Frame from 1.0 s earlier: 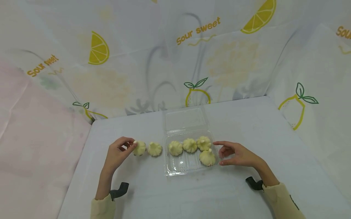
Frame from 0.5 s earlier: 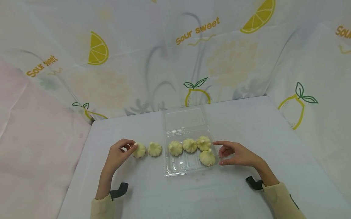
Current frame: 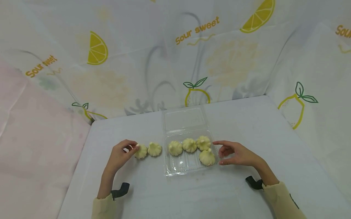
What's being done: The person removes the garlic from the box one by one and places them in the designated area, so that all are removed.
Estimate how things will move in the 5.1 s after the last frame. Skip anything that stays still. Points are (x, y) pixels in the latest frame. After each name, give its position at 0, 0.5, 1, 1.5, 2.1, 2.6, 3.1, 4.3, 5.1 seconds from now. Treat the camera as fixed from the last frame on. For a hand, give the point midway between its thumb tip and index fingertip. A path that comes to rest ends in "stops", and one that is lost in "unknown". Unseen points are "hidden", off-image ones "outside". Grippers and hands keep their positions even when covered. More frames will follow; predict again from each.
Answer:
left hand: (133, 147) (134, 147) (136, 147) (142, 148) (154, 152) (163, 152) (173, 154) (191, 155) (198, 153)

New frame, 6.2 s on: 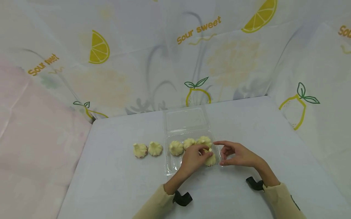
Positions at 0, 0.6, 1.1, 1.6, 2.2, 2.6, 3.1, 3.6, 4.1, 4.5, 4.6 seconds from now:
white garlic bulb: (210, 159) (210, 158) (208, 159) (205, 158) (197, 154) (188, 149) (175, 144) (159, 139) (147, 137) (139, 137) (136, 138)
left hand: (207, 153) (206, 153) (205, 152) (202, 150) (191, 145) (181, 141) (166, 136) (150, 132) (137, 131) (128, 131) (126, 132)

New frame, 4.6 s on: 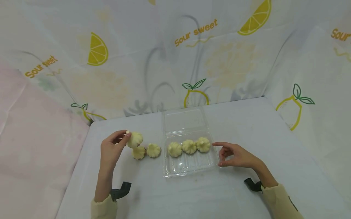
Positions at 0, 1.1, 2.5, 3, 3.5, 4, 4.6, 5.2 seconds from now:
white garlic bulb: (134, 139) (124, 145) (125, 156) stops
left hand: (124, 133) (113, 139) (116, 150) (116, 151) (117, 151) (117, 149) (123, 146) (136, 146)

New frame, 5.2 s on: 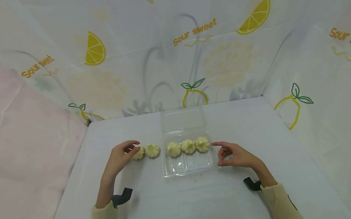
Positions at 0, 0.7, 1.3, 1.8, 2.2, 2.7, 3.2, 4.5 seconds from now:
left hand: (134, 146) (147, 147) (158, 147) (164, 149) (166, 150) (167, 149) (167, 150) (161, 148)

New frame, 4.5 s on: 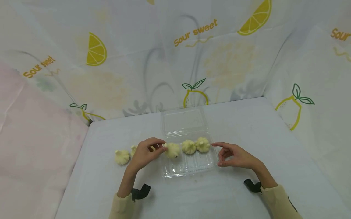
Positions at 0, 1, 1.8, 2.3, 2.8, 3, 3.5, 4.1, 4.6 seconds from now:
white garlic bulb: (172, 150) (162, 151) (157, 153) (154, 157) (153, 162) (153, 164) stops
left hand: (161, 148) (149, 149) (145, 151) (142, 154) (142, 159) (142, 160) (144, 162) stops

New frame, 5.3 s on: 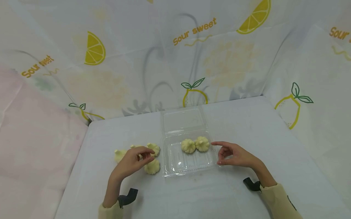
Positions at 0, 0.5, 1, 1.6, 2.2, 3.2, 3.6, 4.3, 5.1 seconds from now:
left hand: (149, 158) (156, 153) (162, 149) (168, 145) (175, 143) (185, 143) (186, 143) (185, 143) (182, 145)

